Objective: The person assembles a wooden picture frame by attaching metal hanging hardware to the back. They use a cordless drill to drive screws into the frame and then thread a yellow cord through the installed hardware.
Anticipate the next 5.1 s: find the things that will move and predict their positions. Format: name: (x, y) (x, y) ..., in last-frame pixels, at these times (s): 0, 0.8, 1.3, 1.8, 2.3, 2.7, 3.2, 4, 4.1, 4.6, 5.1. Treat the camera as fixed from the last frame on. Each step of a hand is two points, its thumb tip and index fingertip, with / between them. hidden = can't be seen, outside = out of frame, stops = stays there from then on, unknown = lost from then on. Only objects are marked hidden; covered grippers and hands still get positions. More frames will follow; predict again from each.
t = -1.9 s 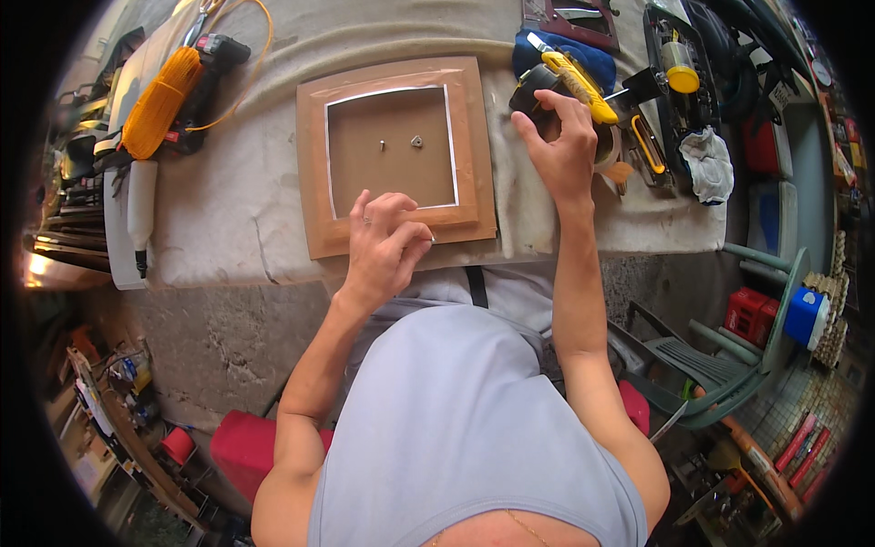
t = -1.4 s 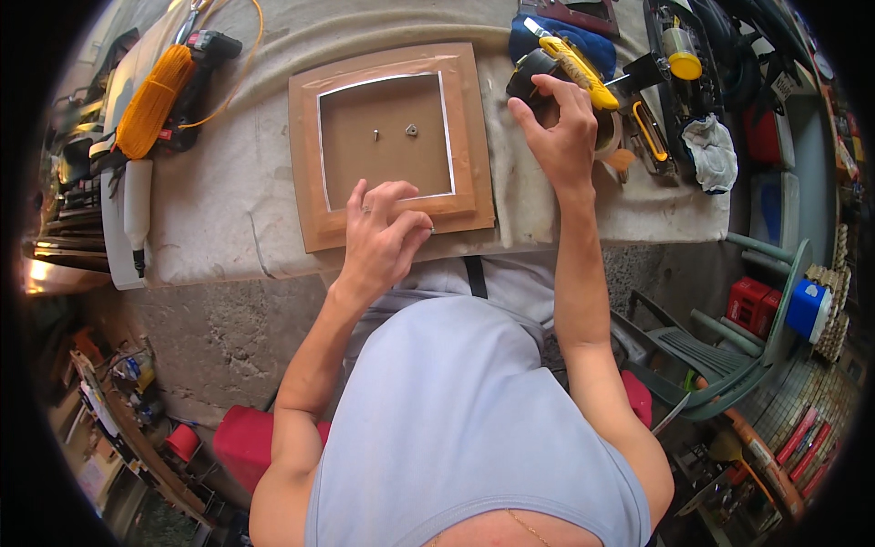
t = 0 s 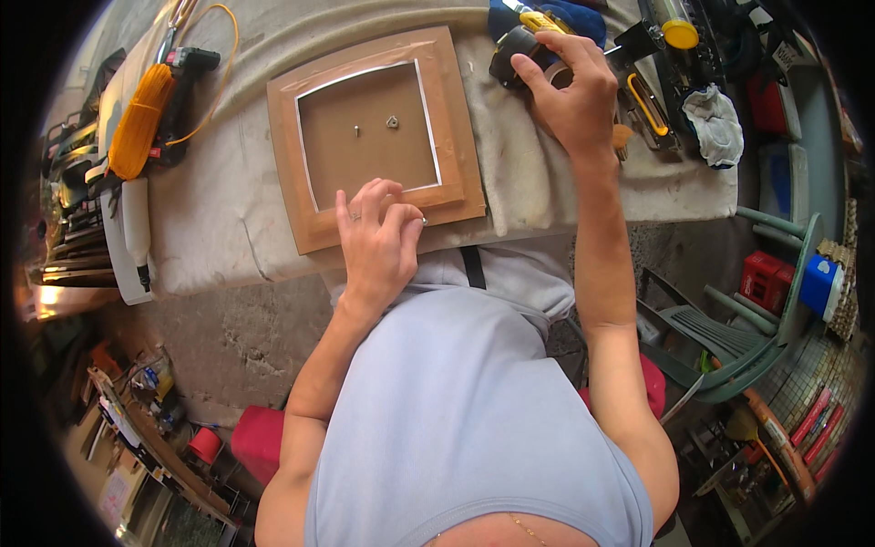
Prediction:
black and red cordless drill: (178, 96) (178, 96) (178, 96) (194, 103) (121, 75) (463, 104) (581, 298) (586, 307) (585, 307) (576, 310) (552, 329)
left hand: (415, 221)/(412, 221) (440, 219)/(432, 217) (464, 215)/(451, 204) (470, 208)/(461, 187) (458, 205)/(448, 189) (438, 215)/(432, 210) (430, 220)/(425, 217) (420, 214)/(417, 211) (420, 214)/(418, 212) (423, 215)/(420, 214) (431, 223)/(428, 222)
right hand: (518, 59)/(541, 39) (492, 76)/(503, 49) (228, 144)/(213, 126) (210, 93)/(187, 91) (163, 108)/(162, 74) (508, 201)/(468, 91) (588, 340)/(586, 302) (578, 345)/(583, 315) (578, 345)/(582, 316) (580, 341)/(579, 305) (567, 356)/(564, 307)

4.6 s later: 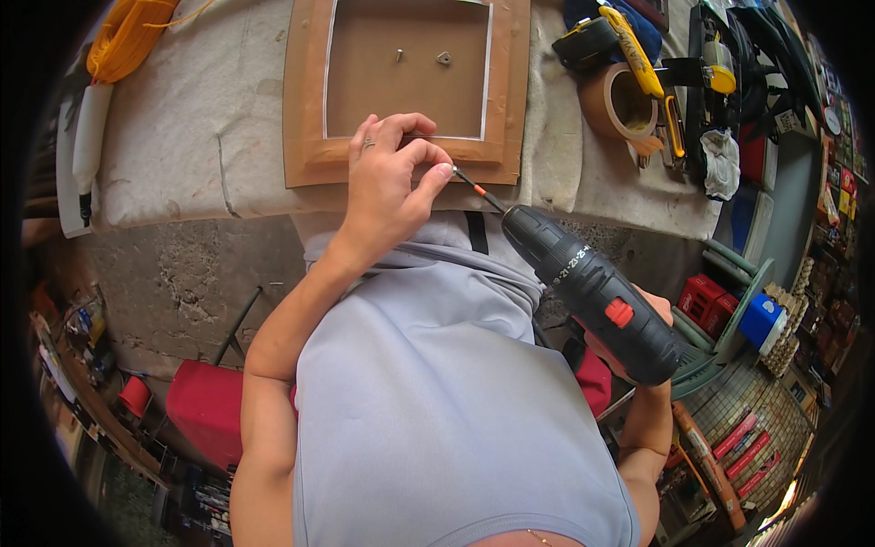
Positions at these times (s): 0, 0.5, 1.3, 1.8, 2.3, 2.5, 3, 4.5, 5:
black and red cordless drill: (599, 301) (585, 317) (573, 328) (577, 323) (585, 313) (589, 313) (590, 311) (595, 301) (599, 290)
left hand: (445, 169)/(438, 166) (449, 180)/(444, 178) (443, 188)/(439, 186) (440, 186)/(435, 186) (440, 182)/(436, 182) (443, 181)/(438, 181) stops
right hand: (584, 329)/(593, 295) (579, 344)/(586, 296) (575, 352)/(588, 290) (577, 351)/(590, 287) (586, 343)/(594, 280) (591, 341)/(599, 275) (599, 334)/(607, 267) (604, 324)/(609, 259) (617, 336)/(604, 235)

